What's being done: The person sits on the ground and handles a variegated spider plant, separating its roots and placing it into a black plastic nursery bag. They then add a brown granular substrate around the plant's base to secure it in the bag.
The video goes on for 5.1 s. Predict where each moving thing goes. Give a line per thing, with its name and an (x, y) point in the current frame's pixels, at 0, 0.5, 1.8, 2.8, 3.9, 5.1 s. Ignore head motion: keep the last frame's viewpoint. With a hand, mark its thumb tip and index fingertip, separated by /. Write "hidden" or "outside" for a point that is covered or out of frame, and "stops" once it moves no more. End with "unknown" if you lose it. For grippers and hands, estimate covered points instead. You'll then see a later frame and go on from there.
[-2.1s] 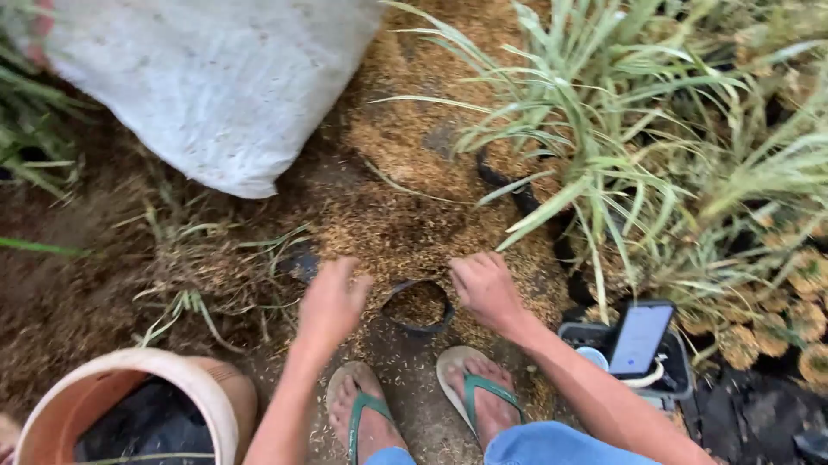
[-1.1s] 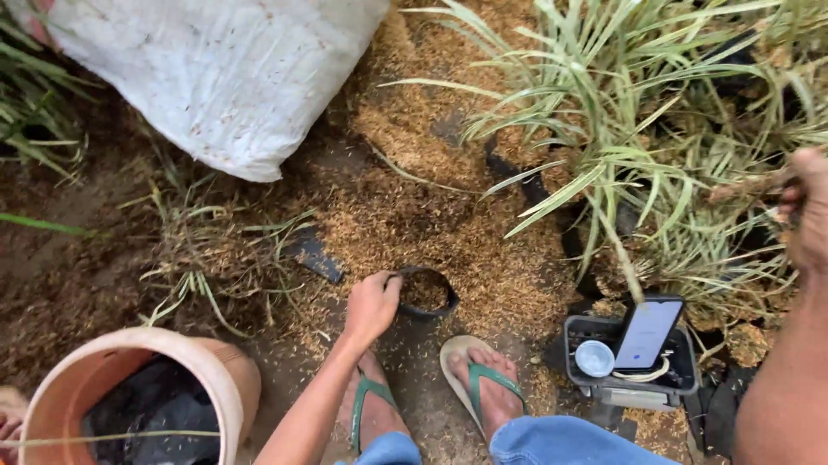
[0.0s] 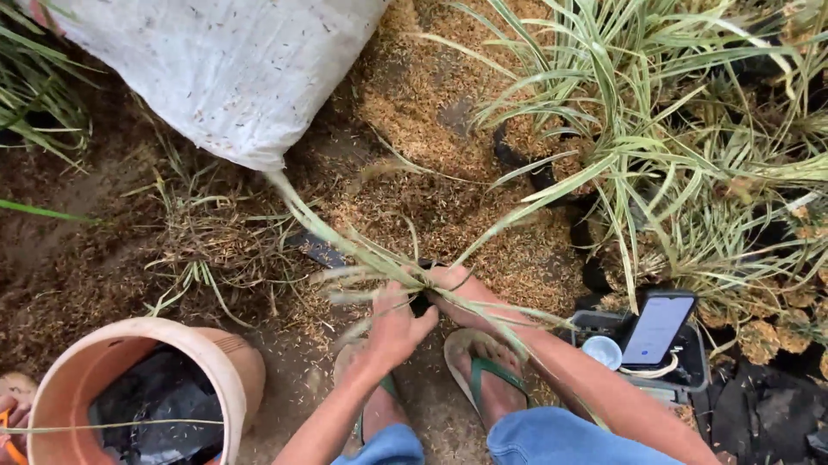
variegated spider plant: (417, 276) (424, 268) (437, 317) (437, 314) (430, 309) (423, 295)
black plastic nursery bag: (424, 292) (448, 292) (412, 295) (409, 280) stops
left hand: (434, 310)/(422, 284) (434, 289)/(430, 275) (428, 316)/(437, 306) (413, 292)/(415, 292) (406, 309)/(412, 300) (406, 306)/(405, 300)
right hand: (423, 295)/(409, 291) (459, 266)/(448, 265) (478, 256)/(465, 243) (420, 268)/(419, 267) (468, 246)/(473, 258) (458, 271)/(437, 248)

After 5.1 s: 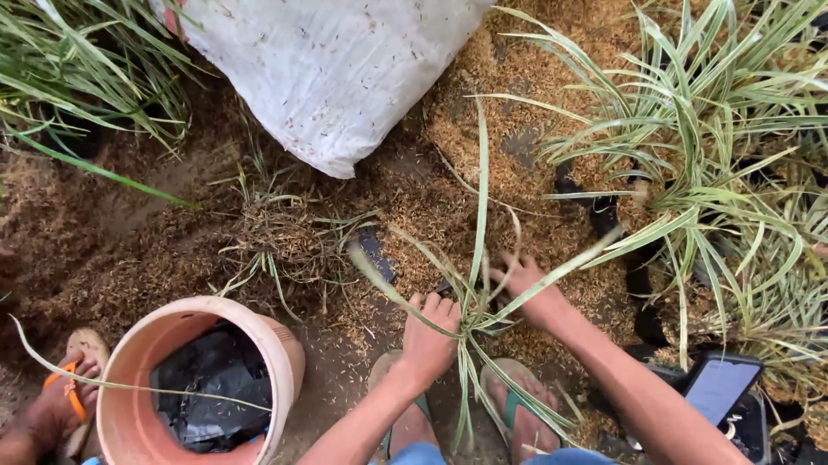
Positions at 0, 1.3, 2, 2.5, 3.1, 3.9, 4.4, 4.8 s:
variegated spider plant: (471, 313) (462, 285) (483, 285) (442, 267) (456, 282) (468, 281) (475, 296) (470, 299)
black plastic nursery bag: (455, 298) (460, 307) (473, 303) (465, 291) (457, 300) (460, 299) (450, 283) (443, 283)
left hand: (453, 321)/(452, 315) (468, 305)/(458, 292) (464, 304)/(467, 293) (451, 281)/(445, 272) (454, 303)/(446, 287) (477, 317)/(455, 269) (472, 307)/(466, 294) (448, 305)/(454, 300)
right hand: (506, 295)/(489, 269) (474, 314)/(470, 292) (518, 321)/(517, 279) (508, 296)/(502, 280) (474, 308)/(468, 304) (476, 257)/(467, 252) (455, 285)/(455, 254) (517, 266)/(495, 262)

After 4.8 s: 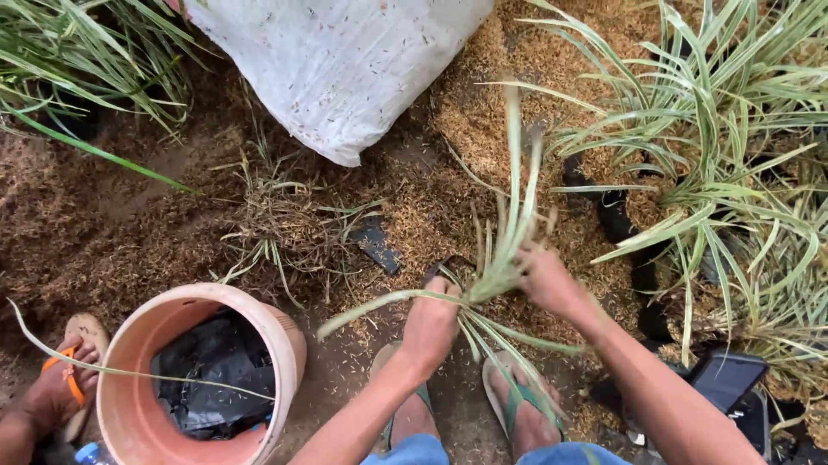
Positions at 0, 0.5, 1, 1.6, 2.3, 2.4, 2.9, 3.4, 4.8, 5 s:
variegated spider plant: (476, 294) (481, 306) (461, 274) (448, 256) (453, 249) (459, 250) (445, 272) (466, 287) (464, 265) (470, 276)
black plastic nursery bag: (449, 278) (451, 278) (461, 297) (458, 278) (466, 277) (472, 280) (464, 289) (466, 292) (467, 271) (469, 276)
left hand: (454, 299)/(460, 295) (456, 296)/(460, 295) (462, 296)/(456, 278) (473, 268)/(448, 277) (474, 266)/(450, 260) (472, 270)/(450, 267) (461, 282)/(449, 261) (462, 299)/(458, 275) (481, 283)/(465, 266) (474, 295)/(475, 269)
right hand: (525, 263)/(502, 257) (474, 287)/(472, 287) (481, 289)/(475, 275) (475, 274)/(468, 254) (505, 295)/(505, 265) (491, 325)/(499, 280) (491, 292)/(482, 273) (493, 269)/(475, 262) (519, 248)/(512, 241) (491, 265)/(479, 237)

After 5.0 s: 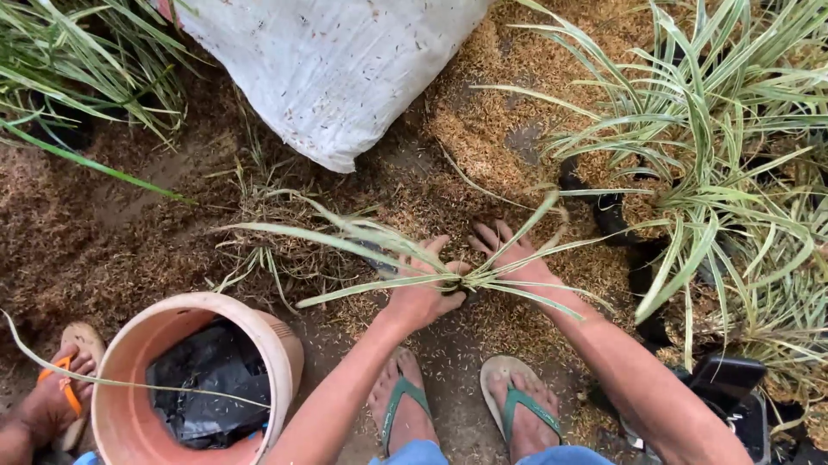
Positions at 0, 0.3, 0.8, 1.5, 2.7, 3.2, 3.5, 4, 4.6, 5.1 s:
variegated spider plant: (461, 278) (453, 285) (446, 290) (452, 289) (455, 269) (458, 278) (454, 276) (448, 279) (452, 283) (453, 287)
black plastic nursery bag: (459, 278) (456, 281) (454, 287) (454, 282) (457, 282) (456, 277) (453, 284) (449, 292) stops
left hand: (465, 297)/(466, 270) (467, 298)/(458, 275) (460, 287)/(450, 282) (465, 286)/(458, 269) (465, 282)/(444, 270) (454, 290)/(454, 271) (430, 292)/(430, 284) (434, 280)/(434, 270) (434, 273)/(435, 271) (419, 272)/(418, 270)
right hand: (482, 266)/(470, 238) (504, 282)/(507, 246) (508, 295)/(502, 282) (488, 280)/(465, 265) (469, 305)/(467, 294) (473, 270)/(470, 262) (473, 272)/(463, 261) (468, 268)/(466, 255) (465, 288)/(455, 274) (461, 282)/(468, 271)

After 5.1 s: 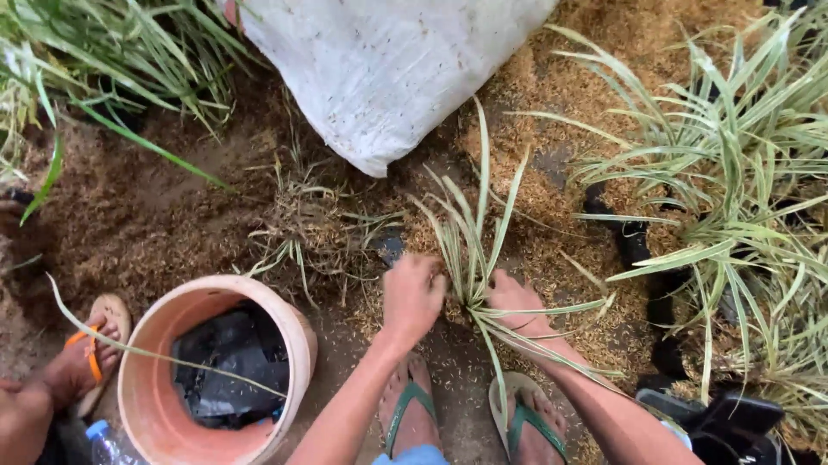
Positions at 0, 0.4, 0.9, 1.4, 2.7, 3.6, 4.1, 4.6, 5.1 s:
variegated spider plant: (471, 297) (470, 300) (462, 320) (463, 322) (464, 330) (483, 366) (482, 370) (480, 371) (475, 367)
left hand: (439, 280)/(437, 278) (452, 301)/(447, 295) (444, 293)/(446, 292) (432, 315)/(438, 298) (432, 322)/(459, 313) (473, 346)/(481, 340) (483, 347)/(478, 344) (474, 349)/(475, 340) (473, 345)/(473, 338)
right hand: (479, 293)/(486, 283) (488, 319)/(494, 312) (465, 310)/(468, 301) (471, 311)/(469, 302) (455, 330)/(453, 318) (499, 260)/(500, 229) (510, 298)/(493, 271) (479, 313)/(451, 298) (462, 321)/(451, 309)

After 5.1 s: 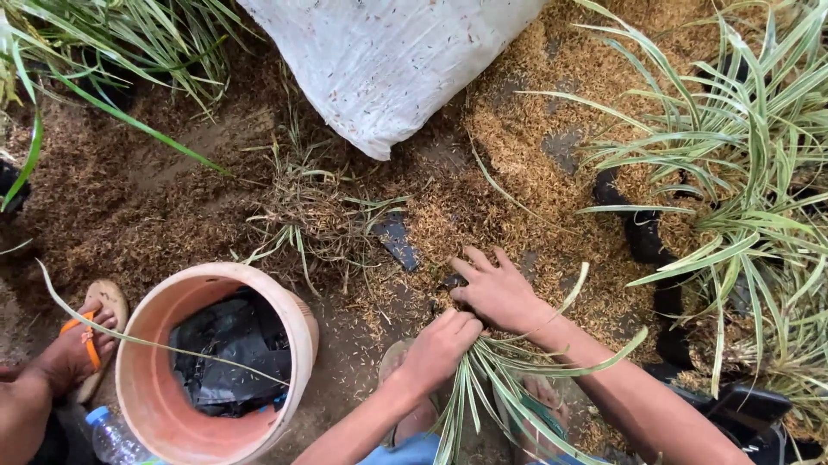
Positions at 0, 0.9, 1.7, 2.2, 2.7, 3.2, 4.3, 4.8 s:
variegated spider plant: (481, 354) (465, 320) (478, 311) (470, 345) (470, 348) (469, 342) (468, 314) (470, 327)
black plastic nursery bag: (459, 300) (467, 293) (477, 293) (465, 294) (462, 293) (464, 292) (467, 286) (471, 293)
left hand: (480, 332)/(480, 325) (445, 316)/(446, 304) (494, 318)/(481, 279) (451, 324)/(468, 318) (454, 332)/(465, 316) (460, 316)/(468, 313) (442, 309)/(453, 287) (464, 233)/(480, 207)
right hand: (468, 307)/(457, 295) (500, 328)/(508, 276) (506, 313)/(501, 306) (517, 289)/(509, 290) (490, 315)/(470, 292) (488, 302)/(482, 298) (507, 271)/(503, 257) (482, 241)/(457, 220)

